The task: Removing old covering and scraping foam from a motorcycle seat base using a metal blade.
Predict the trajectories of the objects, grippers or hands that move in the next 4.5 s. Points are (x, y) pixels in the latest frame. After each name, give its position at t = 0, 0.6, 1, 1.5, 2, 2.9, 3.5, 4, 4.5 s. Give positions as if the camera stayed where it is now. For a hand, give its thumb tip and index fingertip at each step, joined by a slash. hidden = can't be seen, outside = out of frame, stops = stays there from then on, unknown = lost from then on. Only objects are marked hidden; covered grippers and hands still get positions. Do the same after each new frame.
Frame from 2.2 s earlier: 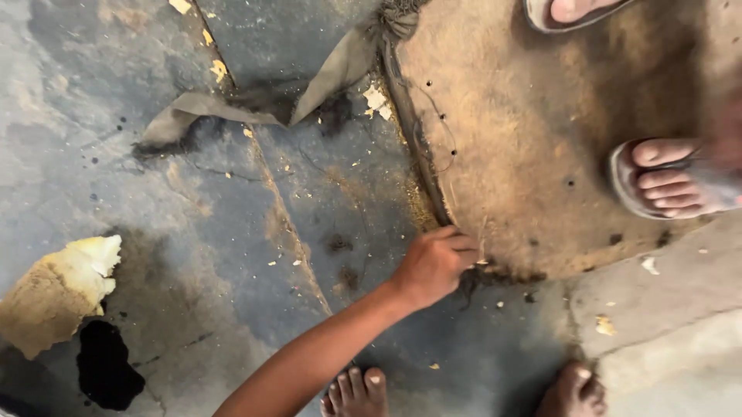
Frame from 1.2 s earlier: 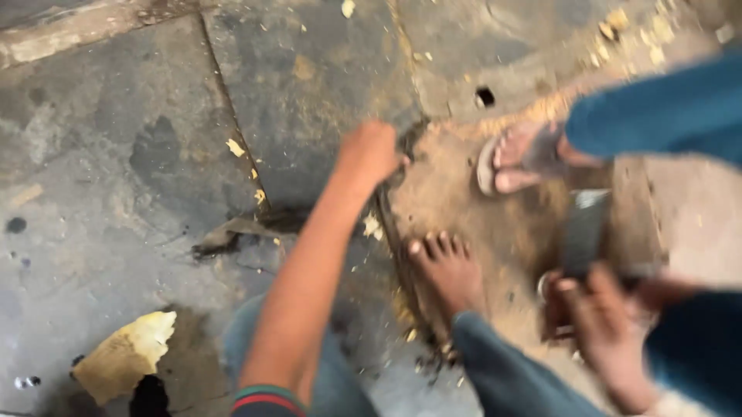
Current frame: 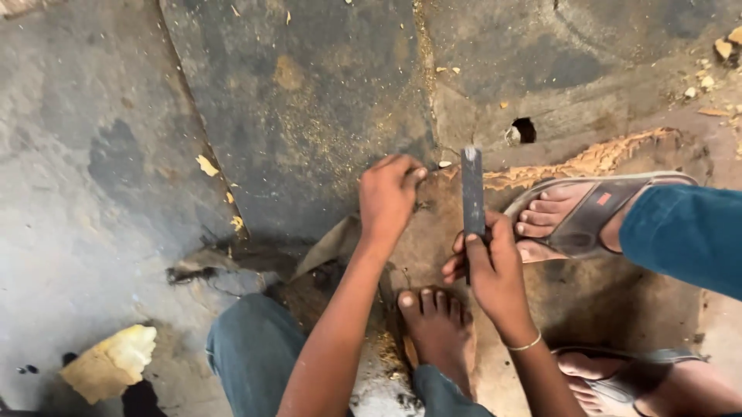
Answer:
flat metal blade: (473, 203) (440, 179) (435, 181) (429, 195) (439, 184) (467, 191) (426, 222) (417, 211) (435, 197)
dark frayed strip of seat covering: (339, 241) (320, 238) (314, 241) (312, 244) (326, 214) (325, 221) (319, 247) (311, 240) (319, 234)
left hand: (424, 177)/(418, 164) (420, 156)/(412, 157) (419, 158)/(408, 160) (411, 166)/(399, 166) (397, 192)/(386, 195) (394, 194)/(384, 199) (389, 178)/(380, 183) (391, 186)/(382, 186) (382, 201)/(372, 205)
right hand: (471, 235)/(474, 221) (456, 225)/(462, 180) (446, 224)/(453, 179) (442, 241)/(446, 184) (454, 239)/(456, 186) (473, 228)/(482, 193) (412, 284)/(447, 222) (417, 253)/(440, 200) (443, 242)/(448, 197)

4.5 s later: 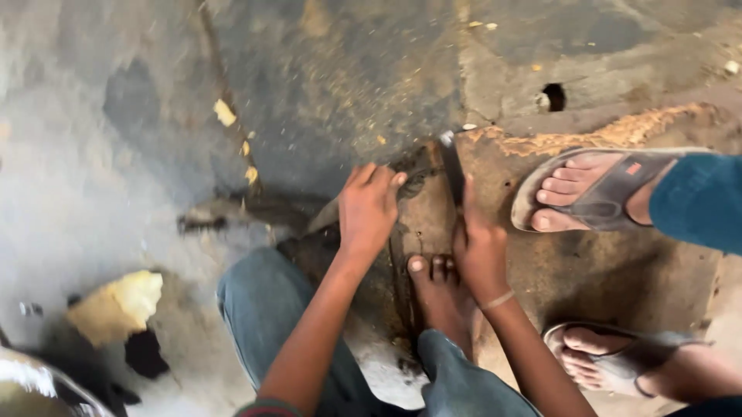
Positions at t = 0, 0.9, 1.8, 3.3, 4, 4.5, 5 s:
flat metal blade: (453, 174) (430, 157) (433, 181) (416, 181) (416, 178) (396, 154) (415, 184)
dark frayed strip of seat covering: (329, 214) (320, 221) (323, 215) (327, 193) (342, 185) stops
left hand: (397, 178)/(387, 184) (395, 176)/(385, 179) (394, 186)/(383, 193) (373, 202)/(376, 210) (384, 220)/(387, 232) (385, 223)/(388, 237) (370, 207)/(372, 213)
right hand: (460, 221)/(469, 174) (450, 207)/(450, 159) (449, 222)/(446, 177) (433, 226)/(429, 179) (435, 221)/(432, 177) (425, 209)/(417, 166) (418, 234)/(431, 183)

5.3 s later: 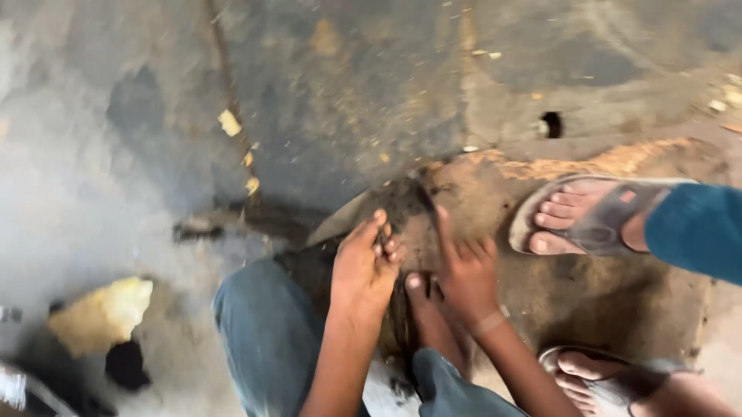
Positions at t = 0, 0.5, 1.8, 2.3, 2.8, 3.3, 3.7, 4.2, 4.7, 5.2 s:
flat metal blade: (428, 206) (419, 189) (405, 192) (411, 190) (409, 187) (419, 189) (424, 187) (425, 190) (427, 182) (429, 171)
dark frayed strip of seat covering: (356, 212) (352, 203) (332, 203) (340, 197) (342, 199) (353, 197) (360, 195) (361, 199) (364, 193) (373, 185)
left hand: (376, 208)/(378, 215) (377, 206)/(376, 219) (352, 218)/(351, 224) (354, 212)/(354, 218) (358, 216)/(358, 224) (384, 248)/(379, 240) (415, 294)/(414, 268) (413, 295)/(418, 271) (417, 285)/(432, 275) (432, 267)/(433, 238)
right hand: (430, 252)/(440, 202) (423, 244)/(439, 196) (425, 228)/(418, 193) (428, 227)/(426, 189) (429, 224)/(426, 187) (435, 222)/(433, 186) (437, 220)/(437, 185) (439, 222)/(439, 187) (440, 215)/(441, 180) (443, 209)/(442, 172)

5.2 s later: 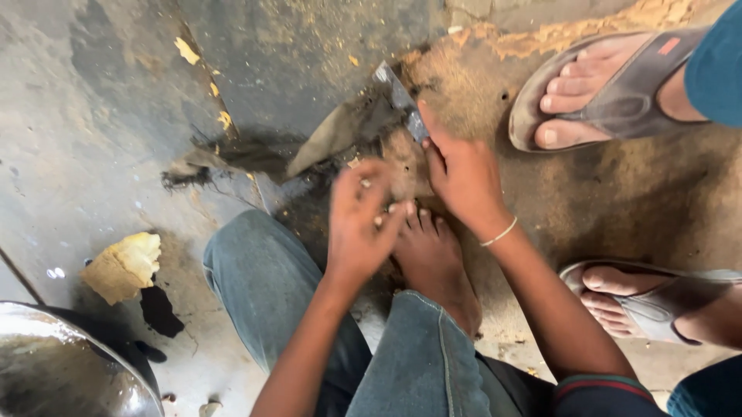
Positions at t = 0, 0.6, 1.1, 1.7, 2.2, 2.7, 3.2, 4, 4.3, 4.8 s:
flat metal blade: (403, 102) (446, 78) (441, 120) (443, 133) (404, 168) (408, 152) (405, 154) (390, 169) (407, 151) (398, 170)
dark frayed strip of seat covering: (340, 129) (315, 131) (389, 106) (373, 148) (378, 151) (378, 147) (379, 143) (378, 146) (379, 141) (378, 156)
left hand: (411, 214)/(409, 182) (381, 98)/(376, 100) (399, 88)/(383, 87) (382, 126)/(374, 123) (388, 123)/(381, 117) (394, 121)/(385, 113) (382, 116)/(388, 107) (383, 111)/(387, 104) (387, 108)/(387, 104) (384, 115)/(387, 115)
right hand: (426, 145)/(419, 100) (463, 127)/(467, 78) (451, 168)/(463, 117) (440, 186)/(460, 135) (386, 211)/(416, 180) (376, 199)/(411, 172) (376, 204)/(408, 174) (369, 210)/(397, 180) (380, 203)/(405, 171) (374, 209)/(403, 183)

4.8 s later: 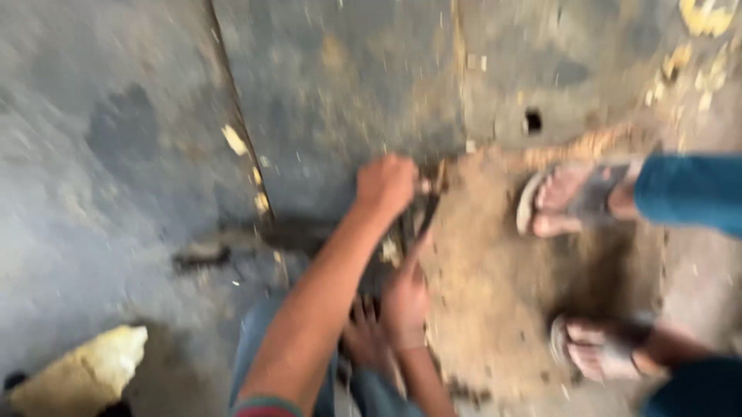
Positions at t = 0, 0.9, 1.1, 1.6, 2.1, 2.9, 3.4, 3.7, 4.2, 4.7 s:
flat metal blade: (427, 220) (435, 220) (437, 210) (438, 198) (434, 195) (432, 213) (432, 211) (439, 206) (433, 216) (429, 220)
dark frayed strip of seat covering: (412, 210) (418, 202) (419, 204) (419, 200) (415, 200) (417, 206) (417, 201) (423, 200) (420, 200) (415, 207)
left hand: (411, 177)/(411, 177) (414, 171)/(416, 172) (427, 174)/(417, 174) (412, 171)/(415, 170) (410, 174)/(410, 175) (407, 173)/(412, 171) (414, 177)/(414, 179) (417, 175)/(418, 172) (430, 170)/(416, 177) (422, 166)/(410, 180)
right hand: (406, 258)/(437, 229) (413, 267)/(441, 233) (415, 254)/(446, 221) (412, 250)/(444, 215) (415, 251)/(444, 217) (411, 265)/(439, 230) (418, 263)/(444, 225) (415, 257)/(446, 222) (415, 272)/(443, 234) (415, 264)/(440, 228)

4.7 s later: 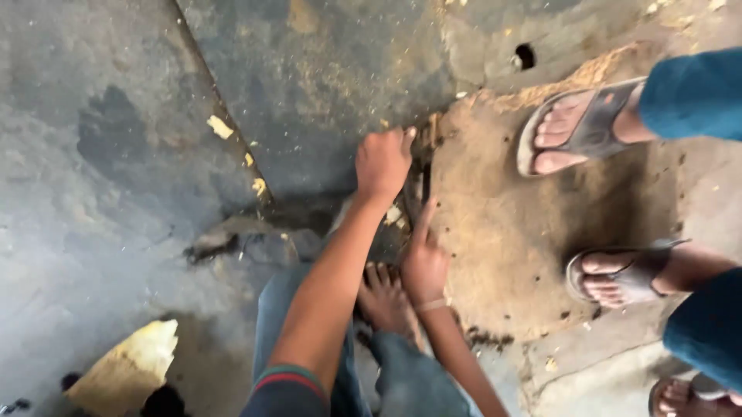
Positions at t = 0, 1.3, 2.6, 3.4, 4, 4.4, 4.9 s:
flat metal blade: (425, 188) (525, 236) (437, 196) (424, 149) (422, 153) (418, 172) (419, 154)
dark frayed strip of seat covering: (409, 177) (417, 163) (400, 169) (401, 164) (392, 168) stops
left hand: (410, 133)/(400, 150) (430, 160)/(438, 142) (426, 140)/(427, 128) (416, 142)/(414, 132) (407, 141)/(407, 133) (402, 140)/(399, 129) (400, 141)/(398, 130)
right hand: (418, 234)/(437, 195) (507, 268)/(532, 244) (425, 237)/(452, 198) (411, 221)/(433, 178) (415, 221)/(434, 175) (414, 227)/(432, 181) (416, 221)/(433, 174)

